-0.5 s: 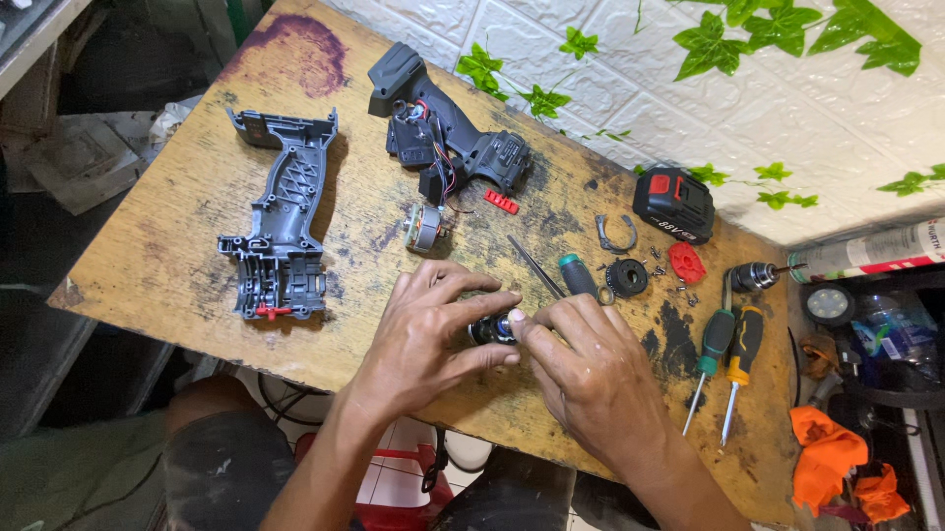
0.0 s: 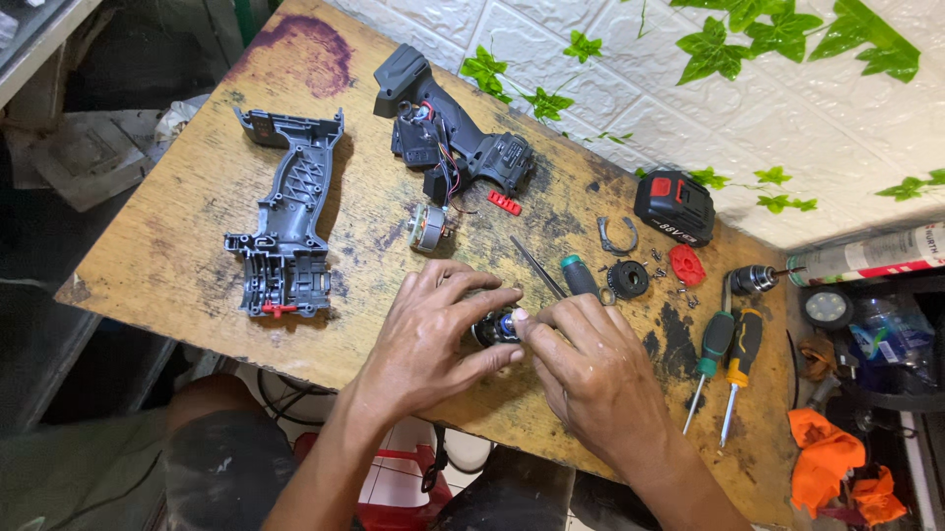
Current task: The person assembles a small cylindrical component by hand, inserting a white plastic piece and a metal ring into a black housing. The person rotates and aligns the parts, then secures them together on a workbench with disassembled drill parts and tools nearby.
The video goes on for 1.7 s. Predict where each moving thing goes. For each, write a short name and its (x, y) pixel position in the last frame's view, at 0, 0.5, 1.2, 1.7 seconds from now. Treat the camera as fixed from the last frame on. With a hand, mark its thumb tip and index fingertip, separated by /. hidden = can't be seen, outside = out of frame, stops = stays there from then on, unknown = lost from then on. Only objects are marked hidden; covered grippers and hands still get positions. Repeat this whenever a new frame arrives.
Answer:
left hand: (521, 355)/(519, 295) (513, 356)/(517, 300) (504, 357)/(507, 297) (524, 341)/(499, 308)

